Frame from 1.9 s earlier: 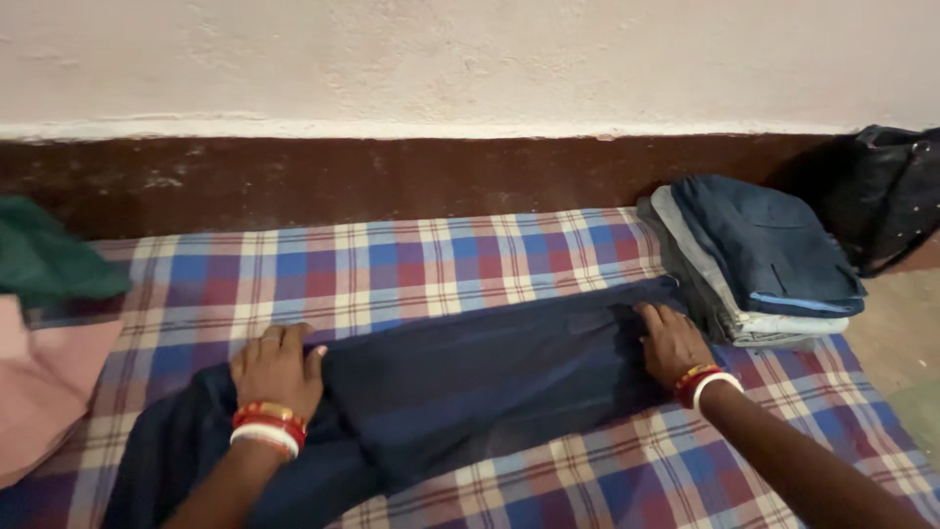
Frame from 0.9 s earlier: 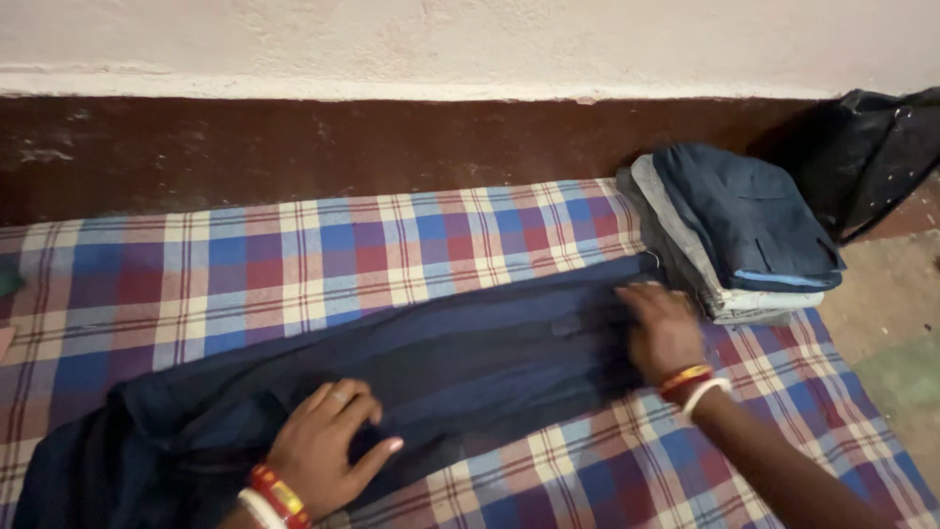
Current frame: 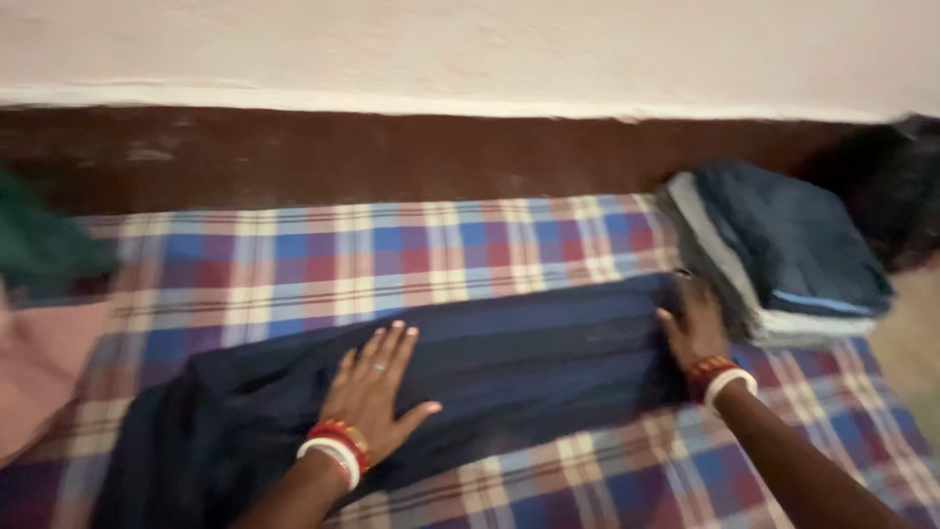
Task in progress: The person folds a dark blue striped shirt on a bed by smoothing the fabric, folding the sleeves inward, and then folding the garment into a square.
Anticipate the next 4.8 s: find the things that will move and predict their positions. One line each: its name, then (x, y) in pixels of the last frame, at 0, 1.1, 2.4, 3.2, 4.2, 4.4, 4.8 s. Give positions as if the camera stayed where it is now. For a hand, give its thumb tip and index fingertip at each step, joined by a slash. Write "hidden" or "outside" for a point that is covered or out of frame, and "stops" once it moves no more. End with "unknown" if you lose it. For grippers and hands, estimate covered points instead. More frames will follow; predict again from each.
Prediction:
dark blue striped shirt: (411, 382) (370, 401) (295, 421) (305, 419) (390, 417) (389, 432) (386, 316)
left hand: (436, 406)/(408, 327) (428, 403)/(397, 327) (366, 353)/(323, 301) (434, 424)/(377, 340) (311, 387)/(331, 405) (340, 397)/(356, 401) (438, 381)/(407, 313)
right hand: (660, 312)/(680, 273) (571, 313)/(573, 293) (436, 346)/(425, 318) (457, 374)/(485, 316) (407, 405)/(421, 321) (361, 497)/(341, 417) (558, 314)/(559, 281)

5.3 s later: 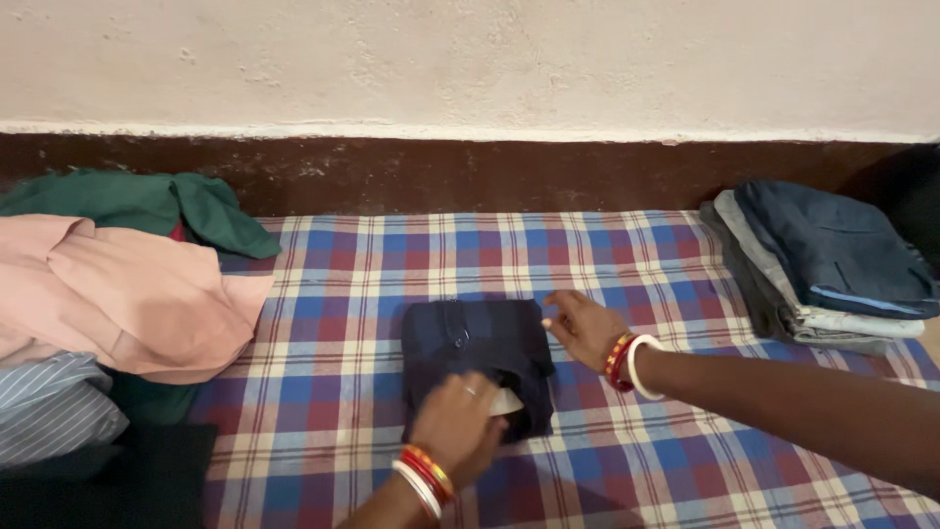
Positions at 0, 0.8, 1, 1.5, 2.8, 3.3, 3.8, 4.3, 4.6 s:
dark blue striped shirt: (476, 367) (475, 384) (479, 407) (478, 400) (471, 407) (491, 373) (515, 378) (516, 384) (522, 386)
left hand: (495, 429)/(494, 389) (412, 367)/(389, 330) (414, 415)/(382, 362) (497, 360)/(460, 306) (456, 412)/(387, 384) (511, 356)/(523, 318) (463, 371)/(435, 336) (471, 427)/(450, 408) (474, 425)/(465, 400)
right hand: (546, 323)/(551, 303) (542, 357)/(529, 343) (544, 400)/(528, 377) (530, 377)/(525, 333) (536, 433)/(542, 384) (532, 365)/(517, 288) (585, 387)/(581, 376) (588, 417)/(588, 403) (594, 418)/(590, 417)

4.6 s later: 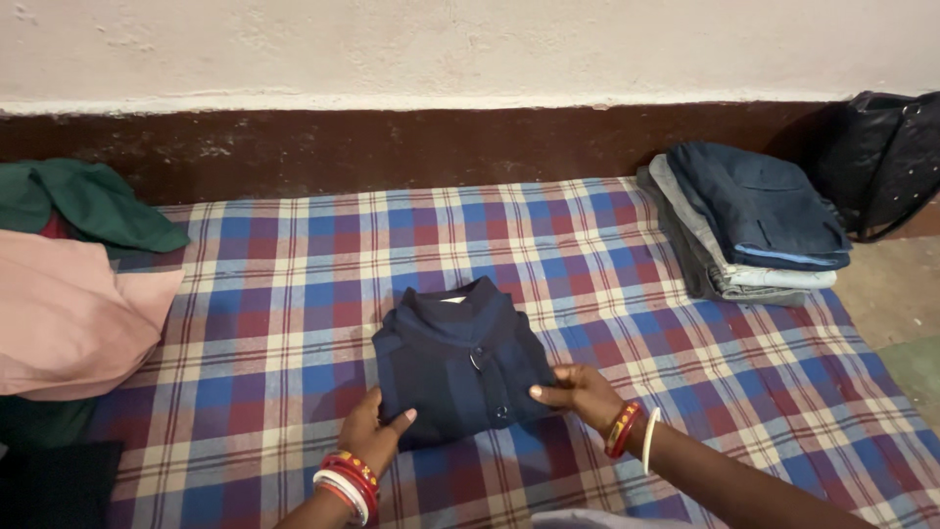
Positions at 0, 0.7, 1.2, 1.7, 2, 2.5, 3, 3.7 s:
dark blue striped shirt: (464, 364) (468, 344) (467, 345) (454, 342) (454, 342) (468, 354) (604, 240) (617, 214)
left hand: (413, 411)/(403, 387) (404, 312)/(390, 305) (441, 313)/(418, 288) (465, 344)/(434, 278) (465, 357)/(421, 291) (443, 365)/(409, 349) (590, 256)/(550, 232) (465, 302)/(453, 272)
right hand: (533, 391)/(530, 390) (515, 301)/(519, 295) (510, 307)/(536, 284) (455, 315)/(472, 270) (477, 344)/(499, 293) (499, 353)/(498, 350) (643, 248)/(638, 243) (625, 240)/(653, 206)

